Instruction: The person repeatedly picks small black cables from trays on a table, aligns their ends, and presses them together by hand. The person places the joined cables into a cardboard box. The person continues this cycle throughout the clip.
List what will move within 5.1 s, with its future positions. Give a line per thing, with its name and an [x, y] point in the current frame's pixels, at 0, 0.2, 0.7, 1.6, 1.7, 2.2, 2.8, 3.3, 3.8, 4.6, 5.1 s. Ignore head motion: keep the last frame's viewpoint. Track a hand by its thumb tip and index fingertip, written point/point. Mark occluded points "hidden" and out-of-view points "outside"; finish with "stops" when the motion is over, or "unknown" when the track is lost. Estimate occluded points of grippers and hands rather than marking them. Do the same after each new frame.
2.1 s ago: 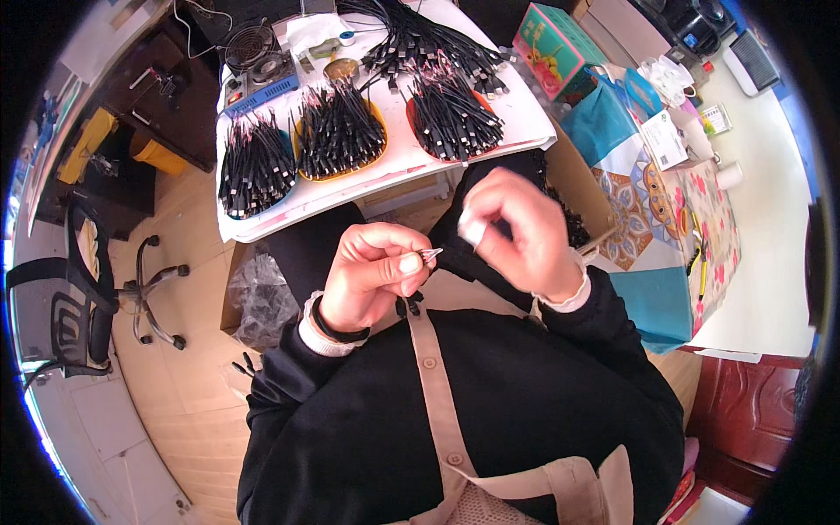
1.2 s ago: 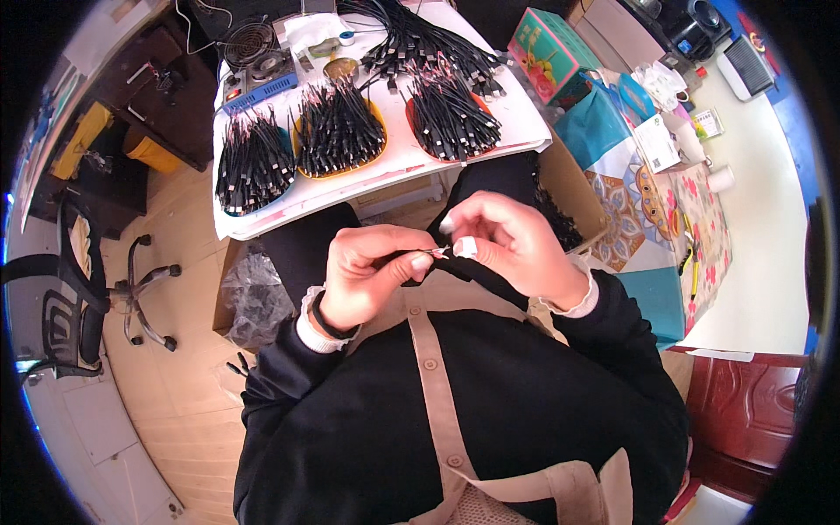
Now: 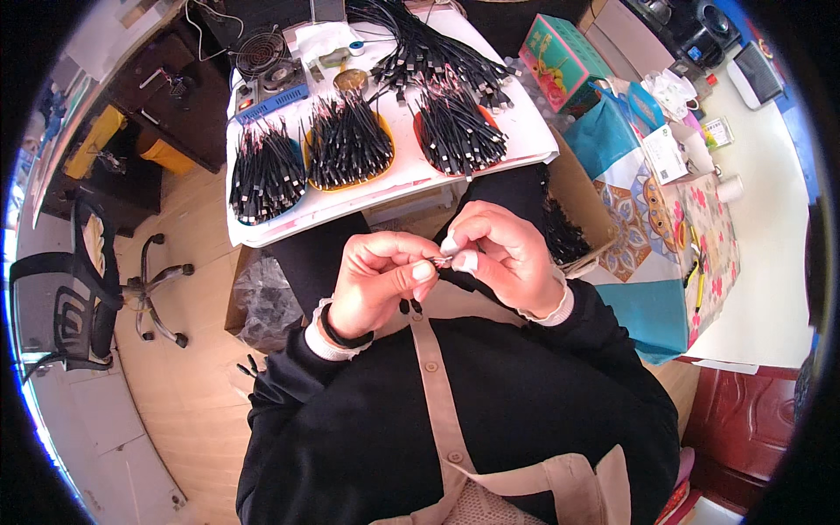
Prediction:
black cable bundle: [437, 262] [434, 240] [322, 117] [300, 182] [297, 183] [275, 188] [275, 196] [272, 157] [471, 136] hidden hidden
left hand: [427, 269]/[438, 256] [425, 246]/[437, 235] [340, 42]/[341, 42] [345, 89]/[347, 87] [344, 89]/[346, 87] [268, 80]/[268, 79] [263, 89]/[261, 90] [272, 73]/[273, 69] [457, 110]/[452, 75] [264, 183]/[264, 179] [256, 163]/[247, 165]
right hand: [452, 261]/[453, 248] [447, 240]/[449, 229] [438, 200]/[433, 207] [431, 222]/[422, 218] [429, 222]/[421, 217] [421, 231]/[416, 229] [419, 236]/[416, 233] [425, 233]/[422, 230] [469, 173]/[470, 156] [548, 156]/[548, 155] [582, 185]/[578, 180]

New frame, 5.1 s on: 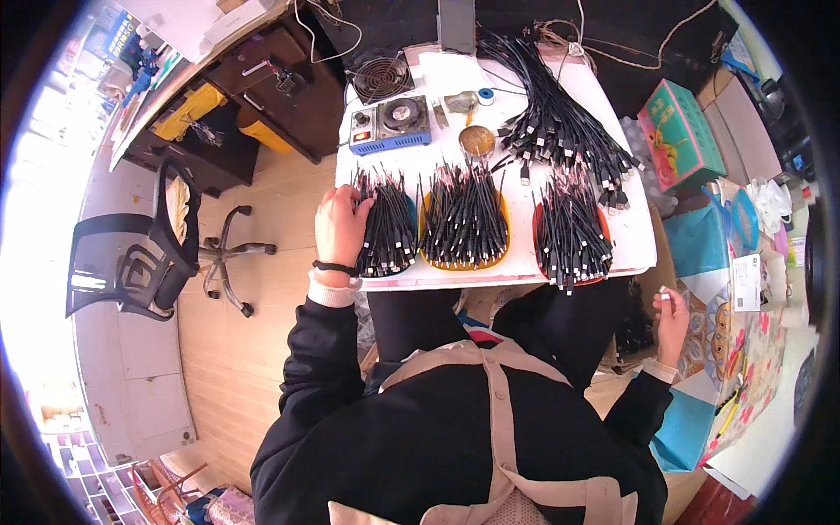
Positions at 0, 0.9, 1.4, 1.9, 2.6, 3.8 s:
black cable bundle: hidden [378, 272] [438, 292] [480, 328] [485, 343] [484, 390]
left hand: [366, 203]/[356, 202] [353, 213]/[360, 213] [427, 263]/[440, 259] [466, 310]/[488, 302] [480, 341]/[492, 338] [474, 376]/[482, 392]
right hand: [666, 294]/[664, 286] [504, 178]/[509, 180] [488, 248]/[489, 232] [487, 325]/[518, 263] [507, 341]/[508, 333] [503, 387]/[498, 377]

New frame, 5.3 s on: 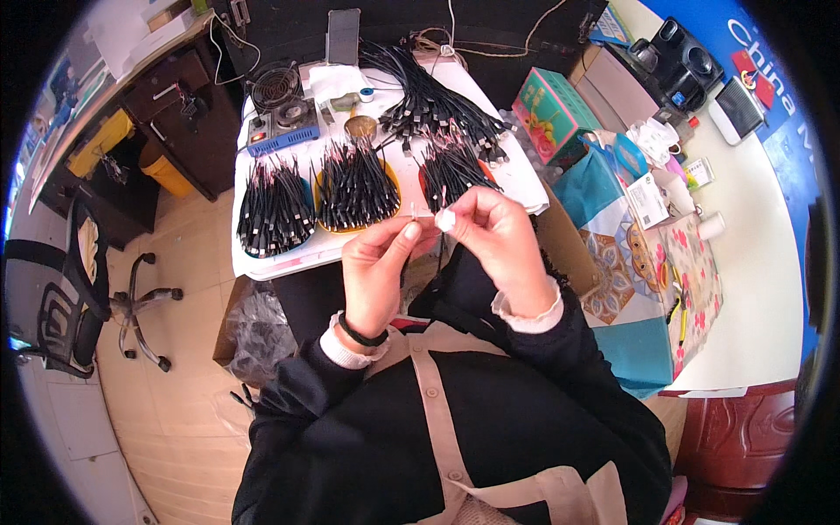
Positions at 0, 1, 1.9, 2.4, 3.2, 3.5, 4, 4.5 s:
black cable bundle: [425, 220] [444, 260] [432, 264] [394, 235] [414, 231] [447, 247] [460, 267] [460, 260]
left hand: [412, 228]/[422, 217] [433, 265]/[447, 267] [428, 270]/[439, 272] [395, 238]/[407, 238] [417, 144]/[431, 151] [439, 262]/[456, 261] [446, 274]/[458, 293] [452, 268]/[461, 257]
right hand: [443, 218]/[450, 221] [459, 259]/[452, 256] [444, 242]/[433, 248] [485, 109]/[492, 111] [445, 289]/[445, 284] [479, 228]/[467, 214] [488, 251]/[488, 235] [488, 249]/[480, 250]

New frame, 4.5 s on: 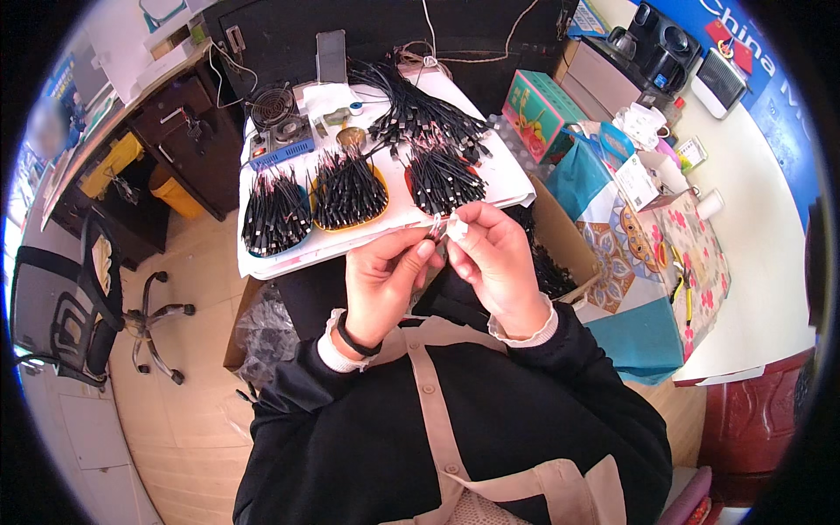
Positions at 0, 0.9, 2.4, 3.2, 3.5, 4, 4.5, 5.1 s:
black cable bundle: [434, 238] [438, 243] [449, 267] [440, 262] [438, 269] [438, 282] [440, 295] [438, 284]
left hand: [428, 246]/[436, 236] [432, 249]/[444, 254] [443, 274]/[453, 278] [437, 267]/[447, 268] [440, 272]/[448, 275] [430, 287]/[439, 294] [436, 301]/[441, 306] [434, 290]/[441, 294]
right hand: [458, 224]/[453, 227] [450, 245]/[453, 237] [461, 251]/[454, 254] [451, 242]/[454, 235] [445, 258]/[462, 266] [464, 291]/[454, 269] [459, 293]/[459, 280] [466, 286]/[456, 268]

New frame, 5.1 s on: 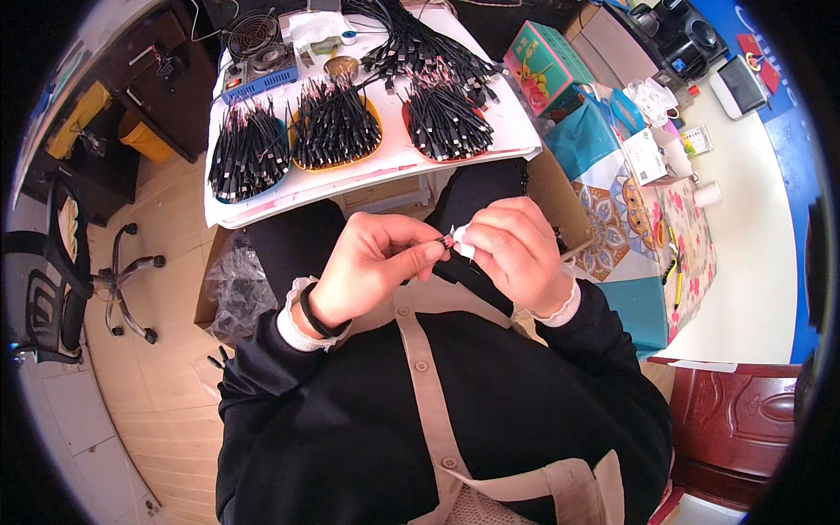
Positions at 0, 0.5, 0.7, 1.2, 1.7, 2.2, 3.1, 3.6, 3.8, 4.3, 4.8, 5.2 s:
black cable bundle: [444, 243] [443, 239] [447, 247] [439, 260] [443, 259] [431, 258] [438, 261] [434, 253] [445, 258] [434, 218] [401, 111] [286, 149]
left hand: [438, 250]/[445, 254] [433, 249]/[435, 247] [438, 257]/[442, 257] [428, 272]/[440, 266] [434, 265]/[442, 259] [419, 259]/[432, 253] [431, 265]/[440, 259] [425, 254]/[439, 251] [427, 252]/[450, 256] [424, 225]/[436, 215] [392, 117]/[398, 115] [337, 57]/[335, 58]
right hand: [474, 246]/[470, 227] [459, 244]/[456, 243] [468, 250]/[471, 232] [465, 264]/[463, 241] [457, 262]/[459, 258] [468, 258]/[466, 216] [462, 261]/[462, 251] [469, 244]/[471, 231] [461, 259]/[466, 247] [456, 204]/[440, 199] [450, 132]/[432, 124] [420, 200]/[412, 200]

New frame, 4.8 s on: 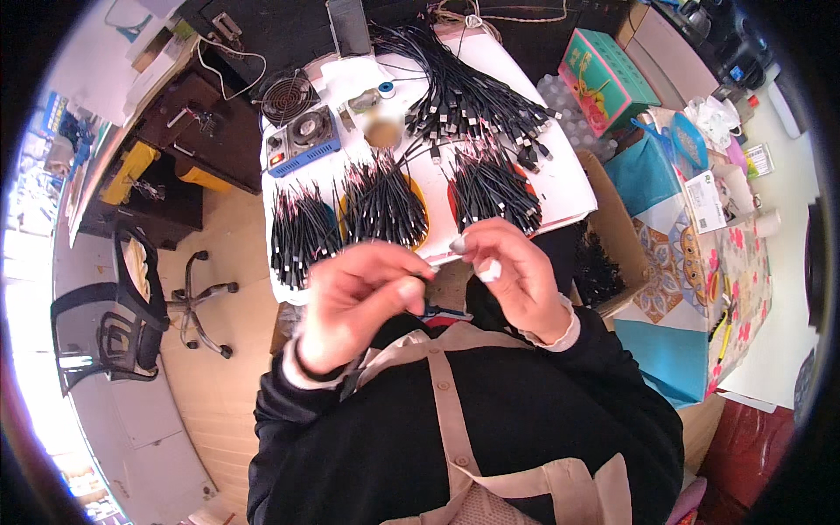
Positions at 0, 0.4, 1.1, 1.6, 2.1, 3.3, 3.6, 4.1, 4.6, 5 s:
black cable bundle: [427, 272] [338, 239] [332, 244] [327, 241] [314, 249] [426, 272] [767, 245] hidden hidden hidden
left hand: [417, 283]/[424, 273] [374, 129]/[373, 129] [377, 138]/[373, 137] [331, 134]/[330, 133] [292, 135]/[289, 134] [427, 215]/[433, 183] [436, 249]/[444, 220] [396, 291]/[406, 282] [289, 217]/[286, 220] [284, 231]/[284, 233]
right hand: [481, 266]/[467, 248] [464, 298]/[457, 296] [462, 295]/[456, 292] [458, 308]/[455, 304] [457, 318]/[454, 313] [412, 297]/[411, 265] [742, 250]/[728, 237] [588, 186]/[586, 195] [446, 204]/[436, 188] [370, 198]/[368, 190]

